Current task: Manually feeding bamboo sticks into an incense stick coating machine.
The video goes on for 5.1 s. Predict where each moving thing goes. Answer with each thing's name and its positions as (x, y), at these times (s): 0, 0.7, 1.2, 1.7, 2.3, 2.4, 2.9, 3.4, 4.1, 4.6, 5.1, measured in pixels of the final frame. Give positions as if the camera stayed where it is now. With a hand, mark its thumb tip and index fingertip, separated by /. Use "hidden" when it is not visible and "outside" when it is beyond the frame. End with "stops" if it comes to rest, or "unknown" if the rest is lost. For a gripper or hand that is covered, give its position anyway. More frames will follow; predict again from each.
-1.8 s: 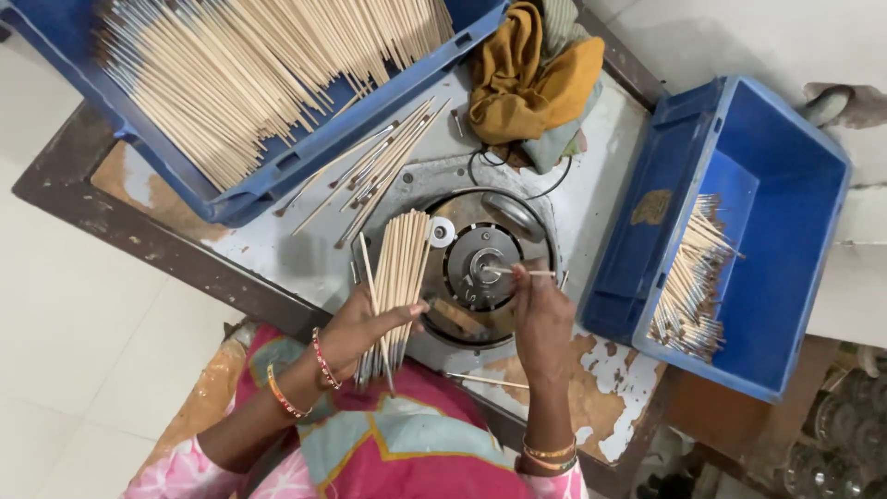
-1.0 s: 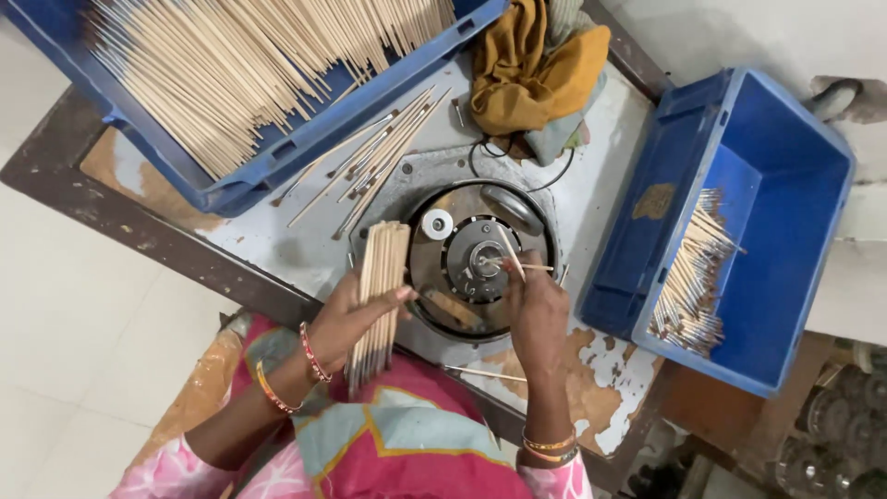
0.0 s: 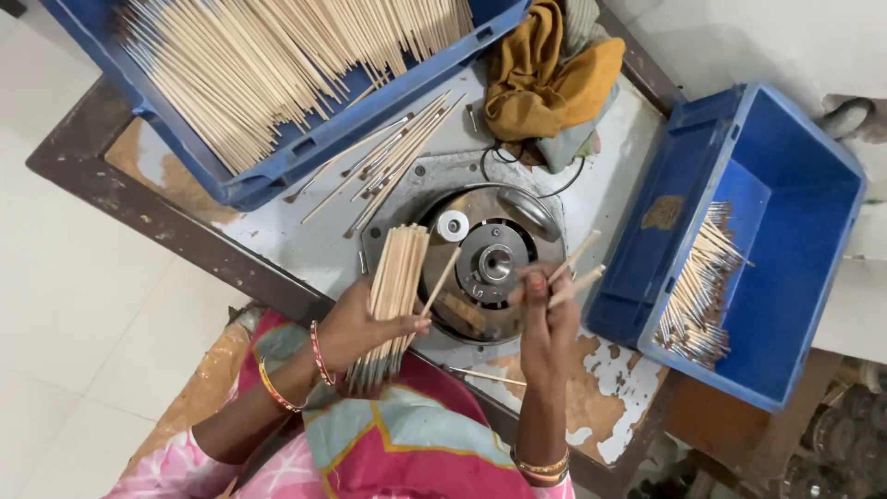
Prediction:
bundle of metal-tipped wooden sticks: (392, 298) (394, 301) (386, 300) (415, 277) (418, 295) (419, 289) (392, 307) (384, 300) (388, 299) (419, 290) (387, 303)
small bunch of wooden sticks: (568, 281) (571, 271) (523, 262) (610, 322) (471, 313) (555, 316) (559, 287) (518, 266) (513, 268) (543, 310) (541, 284)
left hand: (420, 324)/(414, 304) (417, 314)/(418, 297) (408, 299)/(414, 286) (442, 304)/(442, 265) (440, 324)/(446, 287) (437, 314)/(445, 275) (424, 323)/(418, 303) (403, 294)/(409, 279) (415, 295)/(421, 285) (432, 312)/(438, 284) (415, 315)/(412, 304)
right hand: (520, 275)/(512, 272) (517, 273)/(502, 273) (518, 281)/(527, 262) (533, 313)/(529, 307) (487, 325)/(486, 309) (503, 324)/(507, 310) (514, 281)/(504, 277) (521, 280)/(528, 261) (523, 281)/(529, 261) (499, 328)/(495, 313) (506, 283)/(507, 267)

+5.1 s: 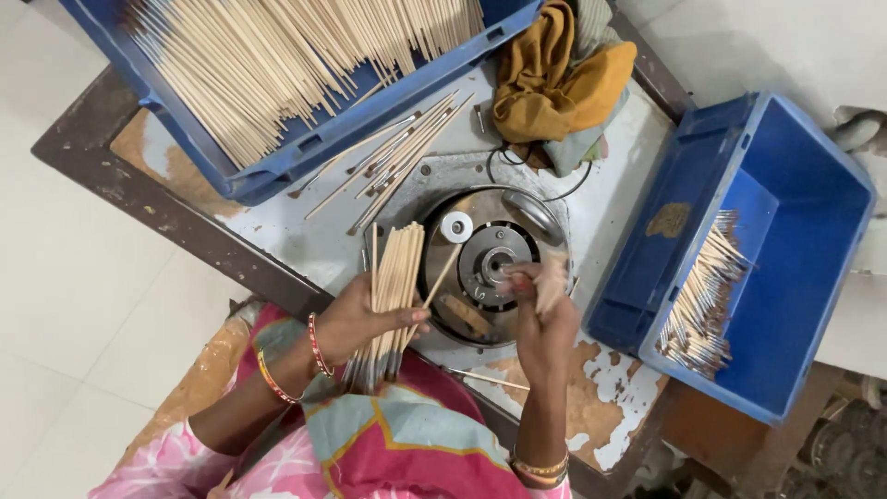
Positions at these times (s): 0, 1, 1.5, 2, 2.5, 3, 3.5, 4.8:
bundle of metal-tipped wooden sticks: (392, 298) (419, 274) (402, 290) (392, 297) (417, 267) (418, 285) (382, 301) (402, 302)
small bunch of wooden sticks: (549, 287) (600, 320) (551, 289) (511, 268) (599, 298) (507, 306) (509, 268) (516, 270)
left hand: (420, 312)/(417, 300) (440, 301)/(447, 266) (427, 309)/(429, 281) (408, 302)/(413, 279) (439, 297)/(441, 258) (436, 315)/(442, 275) (403, 299)/(407, 287) (431, 294)/(433, 276)
right hand: (513, 284)/(515, 268) (533, 325)/(517, 306) (515, 281)/(514, 272) (519, 281)/(524, 271) (568, 302)/(565, 293) (504, 301)/(503, 288) (509, 276)/(519, 270) (528, 292)/(542, 268)

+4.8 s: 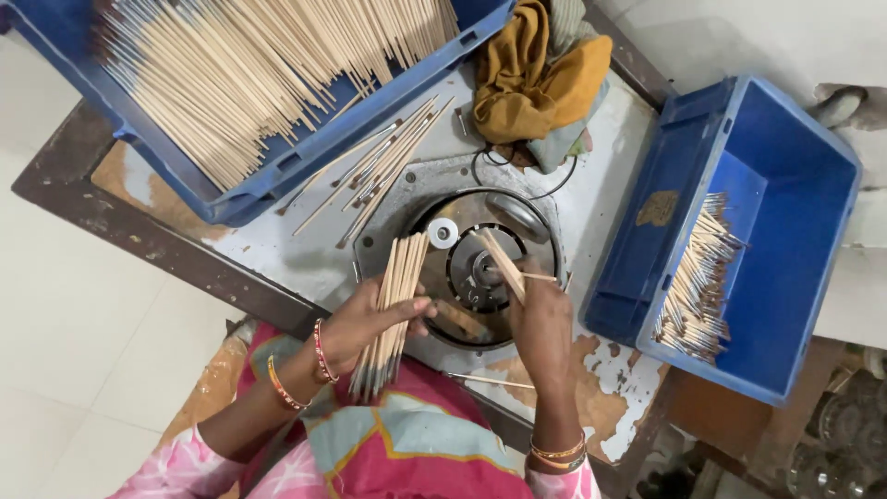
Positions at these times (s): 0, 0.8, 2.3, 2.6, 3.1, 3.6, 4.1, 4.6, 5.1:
bundle of metal-tipped wooden sticks: (392, 308) (385, 302) (385, 311) (384, 308) (375, 302) (400, 284) (394, 294) (374, 313) (394, 293)
small bunch of wooden sticks: (504, 268) (501, 272) (499, 275) (550, 292) (504, 268) (601, 313) (546, 300) (503, 274) (619, 309)
left hand: (420, 298)/(422, 280) (410, 300)/(411, 284) (408, 308)/(415, 294) (411, 322)/(414, 305) (395, 300)/(401, 284) (428, 302)/(429, 264) (420, 319)/(420, 306) (397, 313)/(403, 295) (421, 307)/(424, 279)
right hand: (518, 289)/(530, 264) (517, 282)/(519, 266) (516, 287)/(514, 274) (504, 286)/(504, 275) (506, 276)/(516, 274) (517, 315)/(513, 303) (505, 284)/(507, 273) (507, 288)/(513, 274) (544, 305)/(540, 298)

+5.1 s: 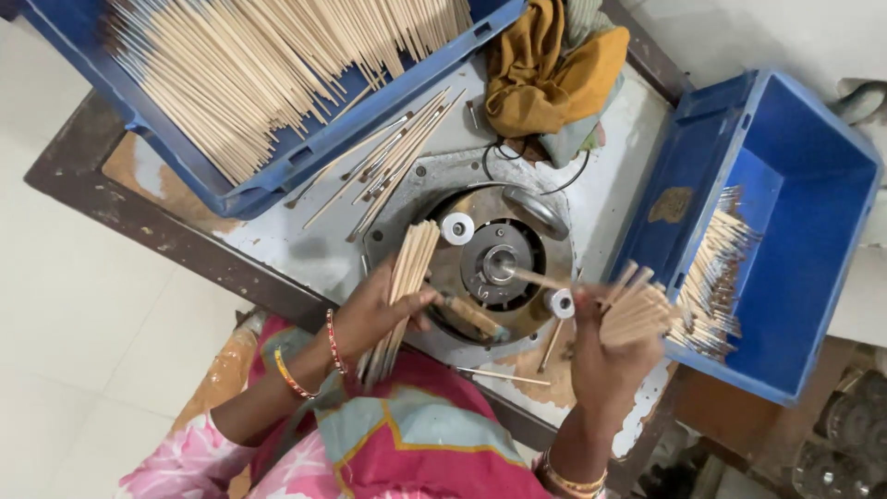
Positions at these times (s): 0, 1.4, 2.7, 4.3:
bundle of metal-tipped wooden sticks: (403, 291) (421, 296) (408, 296) (422, 294)
small bunch of wooden sticks: (631, 312) (532, 328) (539, 300) (483, 317)
left hand: (430, 306)/(433, 278) (436, 311)/(437, 279) (430, 320)/(435, 303) (434, 324)/(442, 295)
right hand: (554, 306)/(550, 299) (484, 337)/(488, 317) (508, 290)/(511, 274) (480, 316)/(483, 300)

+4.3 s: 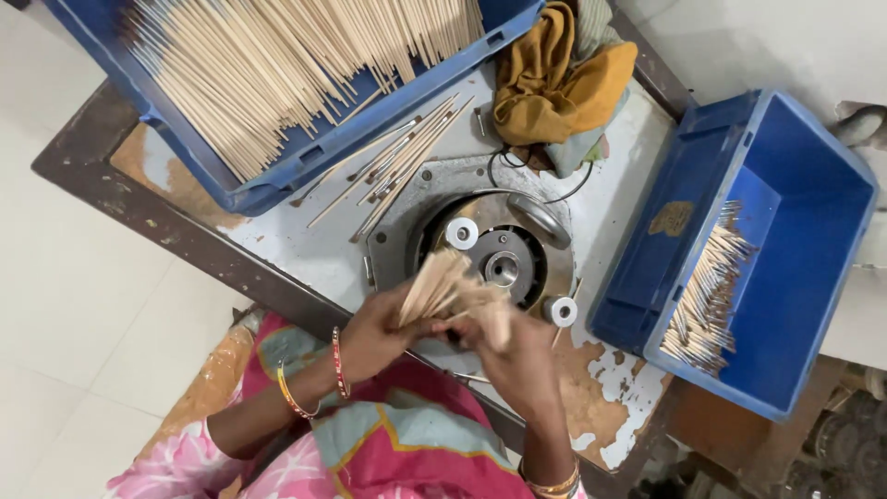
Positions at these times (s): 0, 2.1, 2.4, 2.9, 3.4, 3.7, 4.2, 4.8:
thick bundle of metal-tipped wooden sticks: hidden (283, 30) (234, 58) (256, 90) (302, 66) (416, 363) (390, 365) (371, 293)
small bunch of wooden sticks: (492, 316) (682, 311) (690, 328) (690, 328) hidden hidden hidden hidden
left hand: (439, 322)/(447, 293) (321, 59)/(332, 36) (278, 96)/(288, 73) (304, 95)/(272, 11) (323, 14)/outside (453, 354)/(467, 312) (441, 340)/(453, 317) (412, 279)/(404, 259)
right hand: (486, 315)/(488, 299) (684, 318)/(686, 319) (684, 334)/(686, 334) (684, 341)/(686, 339) (659, 334)/(671, 322) (487, 258)/(483, 229) (432, 298)/(423, 275) (626, 312)/(607, 307)

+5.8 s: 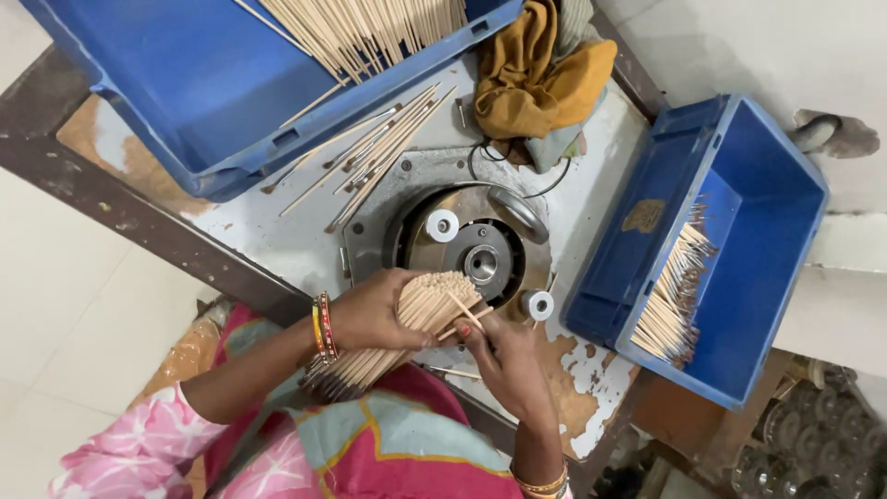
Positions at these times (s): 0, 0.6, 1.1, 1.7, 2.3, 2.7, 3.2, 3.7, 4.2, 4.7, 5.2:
thick bundle of metal-tipped wooden sticks: (395, 333) (355, 323) (378, 303) (418, 295) (376, 324) (371, 320) (418, 297) (360, 317) (363, 325) (404, 300) (360, 324)
small bunch of wooden sticks: (467, 312) (511, 271) (594, 298) (474, 301) (571, 306) (511, 268) (473, 315) (518, 274) (501, 265) (480, 308) (528, 281)
left hand: (432, 344)/(454, 302) (393, 305)/(394, 273) (422, 292)/(417, 268) (434, 323)/(449, 256) (421, 321)/(421, 277) (409, 306)/(409, 271) (429, 329)/(443, 265) (396, 307)/(394, 278) (405, 301)/(406, 265) (431, 318)/(437, 260) (404, 315)/(399, 280)
right hand: (461, 328)/(462, 324) (503, 267)/(496, 263) (504, 291)/(503, 288) (495, 311)/(493, 306) (504, 294)/(496, 283) (517, 285)/(515, 274) (496, 314)/(490, 313) (504, 284)/(500, 276) (513, 283)/(515, 275) (500, 315)/(492, 308) (500, 287)/(495, 274)

